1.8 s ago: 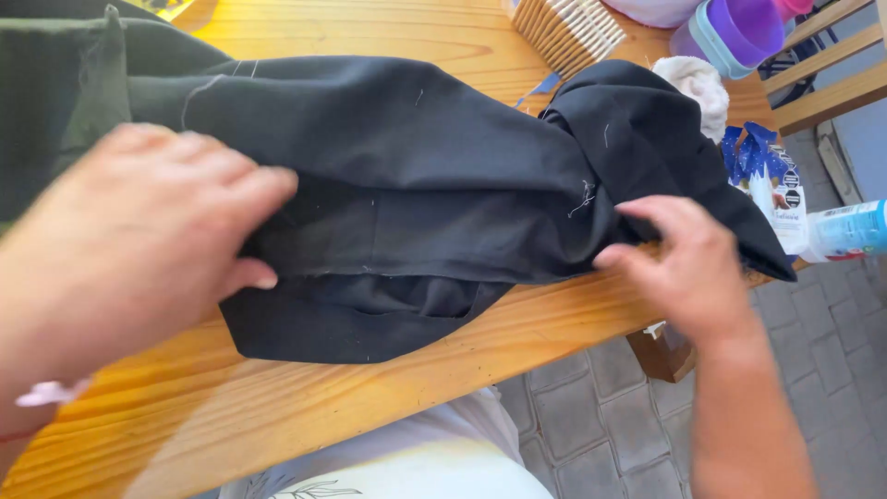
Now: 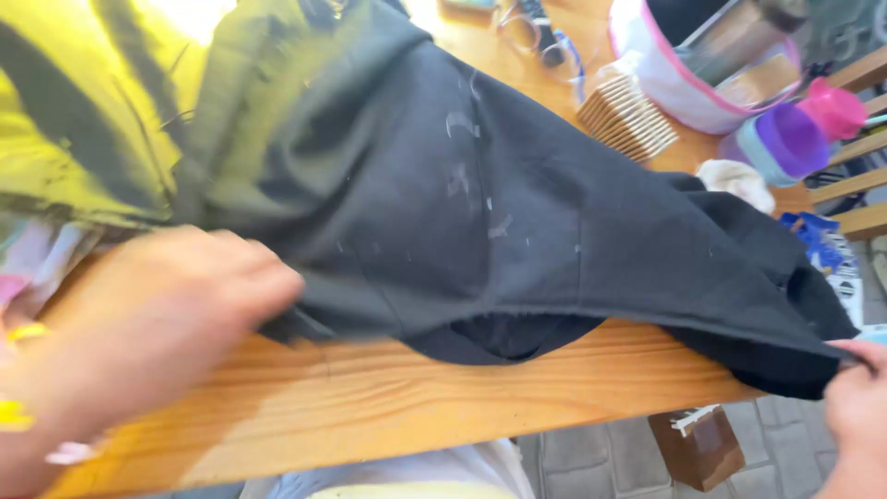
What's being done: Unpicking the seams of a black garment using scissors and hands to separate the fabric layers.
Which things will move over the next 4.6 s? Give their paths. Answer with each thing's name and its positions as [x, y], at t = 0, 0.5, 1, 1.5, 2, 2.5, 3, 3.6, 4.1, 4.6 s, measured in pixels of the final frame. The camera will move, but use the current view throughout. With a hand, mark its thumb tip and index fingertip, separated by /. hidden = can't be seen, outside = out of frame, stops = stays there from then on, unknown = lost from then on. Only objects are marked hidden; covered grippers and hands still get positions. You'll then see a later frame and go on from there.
black garment: [485, 208] [453, 237] [457, 249] [458, 276] [493, 275] [497, 284] [488, 316] [471, 310] [468, 302] [480, 311]
red and black scissors: hidden [630, 372] [601, 357] [606, 392] [627, 362] [656, 209] [619, 252] [641, 231] [631, 241] [613, 244]
pink fabric strip: [456, 109] [456, 109] [456, 109] [456, 109] [456, 109] [456, 109] [456, 109] [395, 145] [146, 81] [165, 69]
olive green satin fabric: [90, 118] [90, 118] [90, 118] [90, 118] [90, 118] [90, 118] [90, 118] [90, 118] outside [100, 164]
left hand: [250, 321]/[255, 311] [225, 338]/[258, 354] [372, 402]/[360, 361] [314, 434]/[299, 435] [387, 37]/[372, 9] [291, 127]/[280, 106] [350, 437]/[361, 435] [339, 177]/[345, 188] [59, 108]/[78, 84] [303, 241]/[274, 144]
right hand: [836, 387]/[806, 345] [544, 352]/[536, 315] [516, 339]/[506, 315] [568, 388]/[530, 380] [526, 385]/[526, 356] [586, 160]/[574, 118] [548, 235]/[544, 225] [595, 264]/[602, 251] [593, 246]/[602, 234] [589, 204]/[586, 198]

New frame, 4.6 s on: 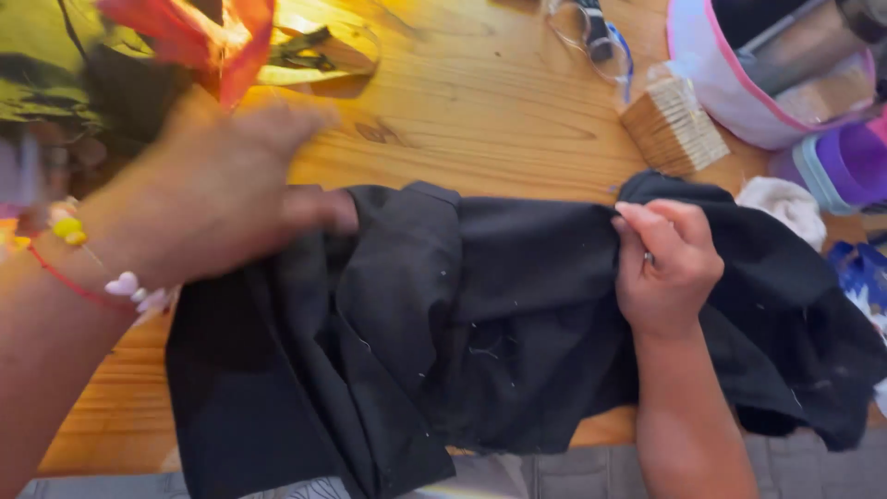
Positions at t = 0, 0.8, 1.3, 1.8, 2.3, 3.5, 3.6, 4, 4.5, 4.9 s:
black garment: [499, 312] [525, 304] [503, 236] [493, 226] [472, 243] [467, 254] [468, 251] [464, 249] [462, 247] [454, 248]
red and black scissors: [649, 258] [735, 237] [687, 295] [636, 356] hidden [596, 279] [597, 278] [579, 271] [556, 263] [553, 264]
pink fabric strip: [201, 35] [322, 78] stops
left hand: [326, 224]/[305, 121] [324, 408]/[354, 401] [229, 98]/[224, 79] [316, 201]/[306, 148] [361, 274]/[371, 272] [410, 259]/[430, 231] [399, 236]/[417, 208] [408, 218]/[404, 230] [428, 245]/[431, 233] [429, 232]/[435, 245]
right hand: [627, 212]/[625, 206] [710, 197]/[704, 200] [715, 202]/[723, 181] [567, 314]/[559, 274] [763, 161]/[762, 119] [505, 233]/[494, 205] [506, 232]/[494, 205] [486, 233]/[469, 202] [469, 228]/[462, 233] [469, 227]/[461, 225]

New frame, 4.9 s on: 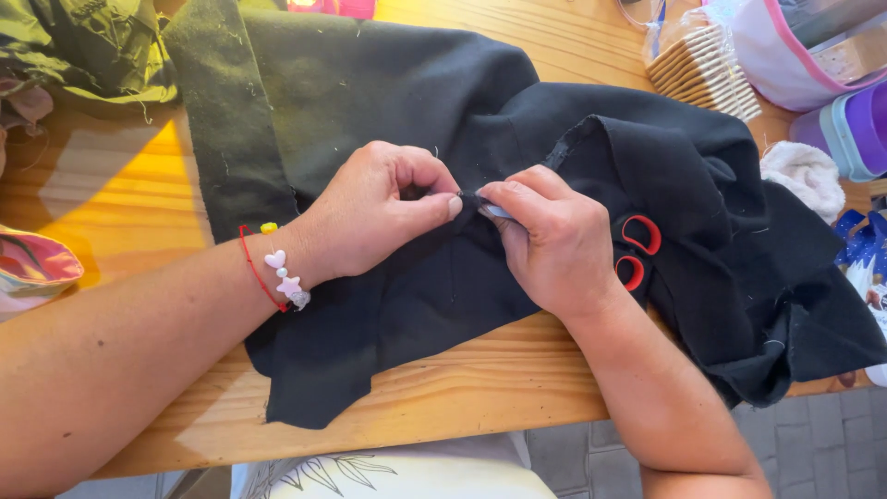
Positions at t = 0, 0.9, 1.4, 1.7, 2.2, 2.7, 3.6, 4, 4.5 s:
black garment: [478, 222] [490, 205] [500, 214] [501, 212] [489, 214] [487, 220] [462, 205] [447, 202] [447, 204]
red and black scissors: [589, 240] [585, 284] [601, 263] [598, 263] [577, 253] [579, 267] [489, 222] [480, 215] [480, 219]
left hand: [451, 203]/[457, 218] [453, 172]/[416, 202] [476, 244]/[482, 247] [485, 253]/[490, 258] [471, 241]/[474, 247] [472, 253]/[474, 263] [418, 247]/[409, 246] [409, 242]/[403, 238] [409, 247]/[409, 241]
right hand: [495, 197]/[485, 194] [485, 242]/[502, 230] [514, 203]/[500, 203] [506, 225]/[488, 215] [505, 236]/[499, 230] [497, 246]/[494, 247] [473, 218]/[432, 213] [449, 221]/[459, 230] [446, 227]/[461, 231]

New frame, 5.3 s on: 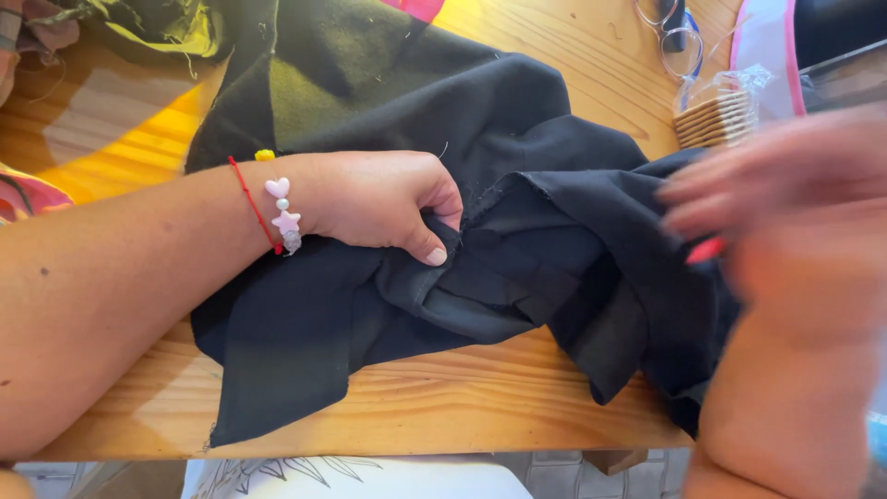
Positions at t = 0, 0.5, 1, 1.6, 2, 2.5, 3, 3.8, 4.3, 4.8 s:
red and black scissors: [710, 249] [580, 241] [579, 242] [542, 270] [554, 259] [540, 249] [579, 232] [595, 254] [588, 257] [584, 259]
left hand: [436, 255]/[435, 246] [437, 258]/[437, 248] [443, 257]/[435, 249] [462, 234]/[447, 245] [465, 242]/[454, 241] [463, 244]/[449, 241] [462, 245]/[455, 249] stops
right hand: [628, 219]/[629, 215] [474, 254]/[490, 258] [489, 241]/[484, 242] [587, 302]/[592, 282] [630, 253]/[638, 244] [500, 267]/[523, 208] [509, 239]/[537, 245] [477, 250]/[520, 261] [472, 255]/[516, 264] [469, 258]/[512, 266]

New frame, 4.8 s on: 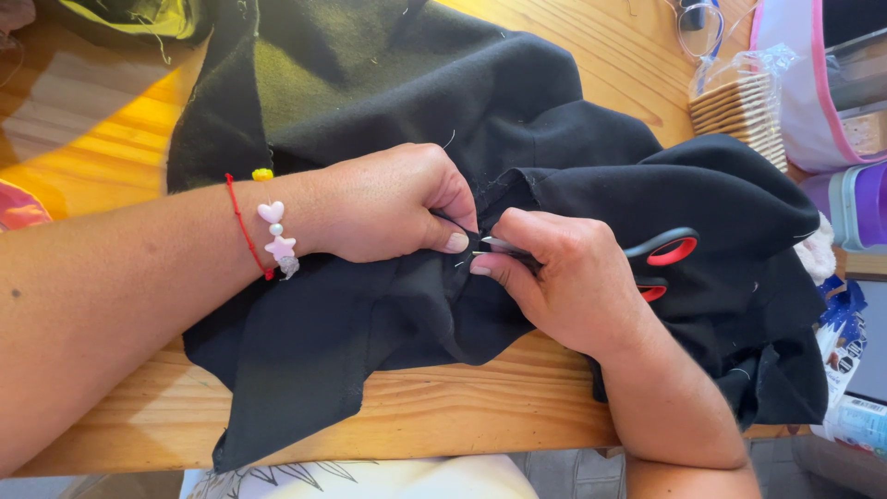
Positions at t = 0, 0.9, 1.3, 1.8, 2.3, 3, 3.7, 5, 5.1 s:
red and black scissors: [596, 259] [677, 265] [627, 269] [609, 253] [604, 254] [605, 259] [611, 259] [601, 253] [609, 257]
right hand: [474, 257]/[519, 266] [561, 273]/[560, 172] [512, 245]/[529, 258] [487, 251]/[508, 265] [481, 253]/[509, 267] [483, 249]/[504, 261] [485, 251]/[510, 260] [480, 256]/[499, 252] [483, 258]/[507, 258]

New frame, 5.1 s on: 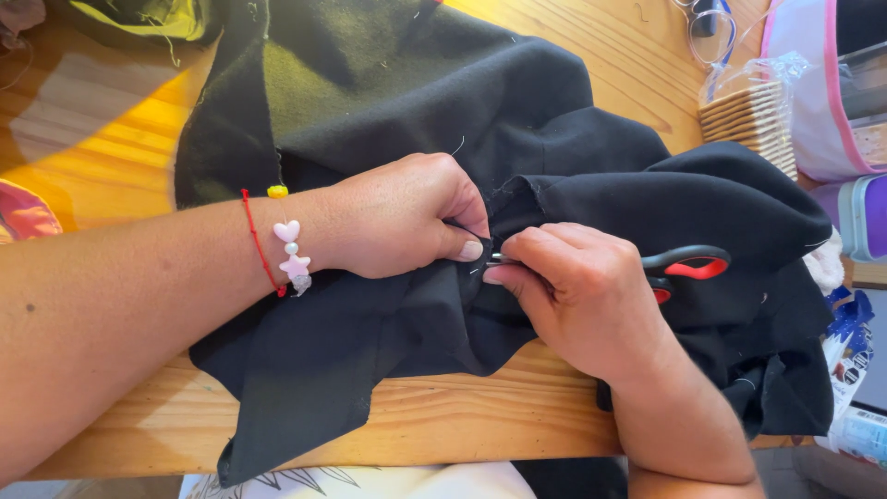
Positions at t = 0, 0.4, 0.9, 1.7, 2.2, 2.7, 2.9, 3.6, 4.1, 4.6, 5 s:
black garment: [485, 233] [486, 233] [486, 232] [489, 233] [489, 234] [487, 234] [487, 234] [494, 232] [501, 238] [507, 229] [508, 230]
red and black scissors: [617, 268] [617, 272] [610, 276] [630, 276] [611, 278] [604, 278] [604, 280] [606, 241] stops
left hand: [472, 249]/[469, 256] [472, 248]/[467, 257] [471, 251]/[466, 258] [474, 251]/[472, 259] [474, 252]/[470, 262] [472, 249]/[469, 262] [476, 249]/[474, 257] [477, 236]/[474, 256] [470, 234]/[484, 252] [480, 217]/[489, 232] [478, 216]/[488, 238]
right hand: [488, 266]/[512, 266] [488, 266]/[514, 274] [483, 266]/[505, 272] [500, 269]/[532, 278] [487, 273]/[515, 283] [479, 275]/[502, 276] [483, 293]/[508, 285] [508, 247]/[495, 244] [526, 241]/[509, 260] [528, 236]/[530, 249] [489, 248]/[515, 222]

